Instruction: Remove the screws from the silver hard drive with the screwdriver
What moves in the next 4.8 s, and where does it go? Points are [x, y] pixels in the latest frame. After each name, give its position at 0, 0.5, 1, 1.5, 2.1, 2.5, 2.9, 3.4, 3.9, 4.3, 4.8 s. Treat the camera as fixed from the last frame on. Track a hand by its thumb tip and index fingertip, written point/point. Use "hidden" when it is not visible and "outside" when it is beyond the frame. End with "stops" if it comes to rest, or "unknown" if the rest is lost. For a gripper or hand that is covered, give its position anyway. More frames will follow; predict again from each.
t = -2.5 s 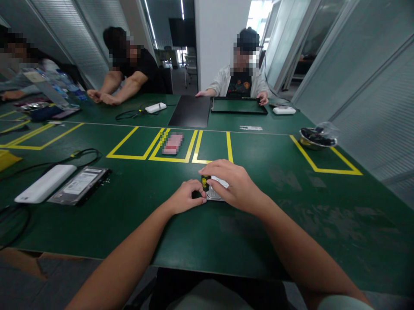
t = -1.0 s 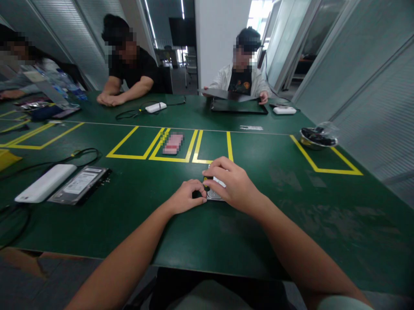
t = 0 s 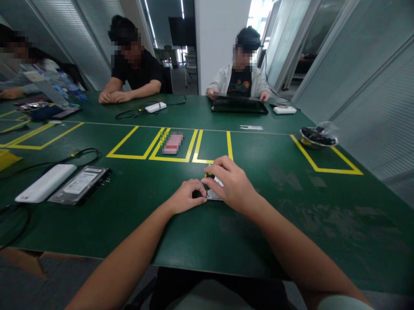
right hand: [205, 178]/[205, 173] [208, 179]/[203, 175] [209, 180]/[204, 176] [208, 181]/[204, 175] [205, 181]/[204, 175] [207, 180]/[200, 174] [214, 183]/[202, 173] [211, 180]/[200, 177] [208, 181]/[201, 176] stops

